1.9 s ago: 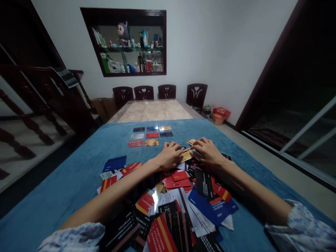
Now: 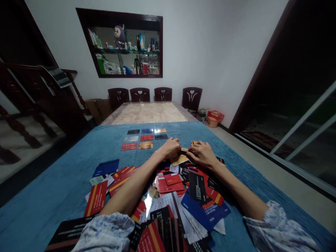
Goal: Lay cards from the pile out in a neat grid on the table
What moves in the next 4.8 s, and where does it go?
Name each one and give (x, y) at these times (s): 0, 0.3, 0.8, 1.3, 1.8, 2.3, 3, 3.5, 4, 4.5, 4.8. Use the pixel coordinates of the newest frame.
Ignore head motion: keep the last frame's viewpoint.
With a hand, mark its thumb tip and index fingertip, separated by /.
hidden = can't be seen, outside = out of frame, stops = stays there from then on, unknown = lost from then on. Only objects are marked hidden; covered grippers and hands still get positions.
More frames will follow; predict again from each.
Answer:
gold card: (184, 150) (184, 151) (186, 148) (185, 148) (185, 147) (183, 144) (173, 136) (165, 130) (161, 127) stops
left hand: (177, 152)/(176, 155) (176, 149)/(179, 152) (174, 148)/(180, 148) (175, 149)/(182, 145) (176, 149)/(181, 144) (175, 149)/(178, 144) (168, 145)/(168, 141) (160, 138)/(161, 135) (157, 134)/(158, 132) stops
right hand: (187, 153)/(189, 153) (190, 150)/(189, 151) (194, 148)/(188, 144) (192, 150)/(187, 144) (190, 152)/(187, 143) (187, 149)/(186, 141) (180, 144)/(180, 141) (171, 137)/(171, 134) (167, 133)/(166, 131) stops

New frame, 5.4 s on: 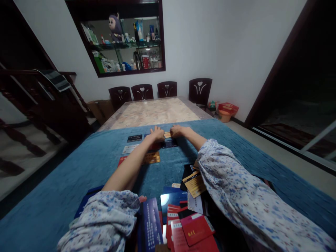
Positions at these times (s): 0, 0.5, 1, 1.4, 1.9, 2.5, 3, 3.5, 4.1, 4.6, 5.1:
black card with white text: hidden hidden hidden (278, 236) (278, 236) (280, 235) (251, 217) (242, 213) (240, 212) (227, 195) (226, 183)
left hand: (162, 139)/(163, 137) (162, 139)/(164, 137) (166, 137)/(172, 133) (180, 144)/(187, 140) (216, 170)/(229, 166) (269, 245)/(276, 230) (243, 230)/(247, 214) (234, 221)/(236, 206) (231, 215)/(226, 213) (212, 194)/(218, 199) (209, 185)/(218, 187)
right hand: (173, 137)/(172, 136) (174, 135)/(173, 132) (189, 134)/(189, 135) (205, 145)/(207, 146) (246, 174)/(248, 173) (301, 241)/(299, 236) (282, 250)/(261, 225) (264, 236)/(244, 213) (265, 232)/(248, 222) (247, 202)/(238, 198) (236, 191)/(231, 189)

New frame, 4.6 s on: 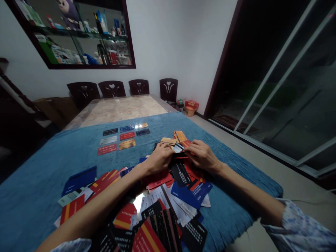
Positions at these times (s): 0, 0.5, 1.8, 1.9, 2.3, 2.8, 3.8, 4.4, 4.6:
black card with white text: (180, 155) (179, 148) (167, 151) (167, 151) (166, 152) (162, 152) (138, 150) (120, 144) (115, 140)
left hand: (171, 155)/(175, 158) (169, 151)/(174, 151) (157, 154)/(164, 149) (156, 156)/(163, 150) (156, 156)/(161, 150) (154, 156)/(158, 148) (130, 159)/(135, 145) (112, 152)/(115, 142) (108, 148)/(112, 139)
right hand: (187, 153)/(184, 154) (183, 150)/(181, 150) (173, 150)/(168, 146) (174, 152)/(167, 146) (174, 151)/(165, 147) (170, 158)/(162, 145) (146, 154)/(142, 145) (127, 147)/(125, 140) (123, 144)/(122, 138)

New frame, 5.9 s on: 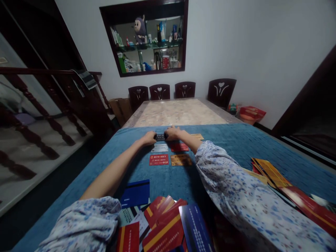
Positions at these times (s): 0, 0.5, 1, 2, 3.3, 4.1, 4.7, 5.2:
left hand: (154, 141)/(157, 139) (155, 142)/(156, 138) (155, 141)/(155, 137) (157, 140)/(159, 133) (249, 197)/(260, 185) (304, 215)/(319, 215) (305, 216)/(296, 214) (311, 211)/(310, 211)
right hand: (167, 141)/(165, 136) (168, 140)/(165, 136) (174, 139)/(172, 134) (230, 157)/(220, 149) (328, 210)/(314, 202) outside/(321, 212) outside/(320, 213) outside/(330, 215)

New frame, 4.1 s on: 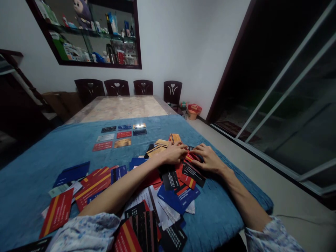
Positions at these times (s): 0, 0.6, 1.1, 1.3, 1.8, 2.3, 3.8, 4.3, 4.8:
red card with yellow stripe: (190, 157) (187, 154) (186, 150) (185, 152) (185, 151) (185, 150) (138, 139) (123, 134) (121, 135)
left hand: (181, 158)/(188, 156) (181, 158)/(179, 159) (180, 154)/(182, 155) (177, 151)/(183, 149) (174, 151)/(182, 148) (175, 152)/(183, 146) (132, 147)/(137, 134) (120, 142)/(123, 132) (116, 140)/(120, 134)
right hand: (190, 160)/(188, 155) (189, 161)/(186, 155) (191, 155)/(187, 154) (192, 153)/(187, 152) (191, 153)/(188, 147) (192, 152)/(187, 146) (147, 142)/(144, 134) (133, 137)/(131, 130) (130, 137)/(130, 134)

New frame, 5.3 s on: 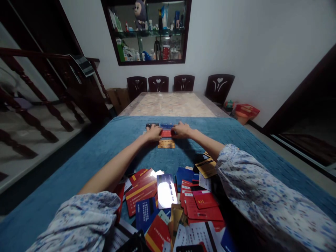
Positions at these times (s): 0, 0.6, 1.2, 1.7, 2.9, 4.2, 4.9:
left hand: (160, 137)/(162, 135) (160, 138)/(162, 137) (159, 137)/(162, 135) (160, 138)/(165, 133) (202, 174)/(203, 166) (204, 174)/(202, 176) (203, 177)/(200, 178)
right hand: (172, 137)/(173, 135) (174, 137)/(173, 135) (173, 136)/(173, 134) (186, 139)/(182, 135) (214, 170)/(208, 164) (217, 170)/(208, 166) (219, 176)/(216, 176)

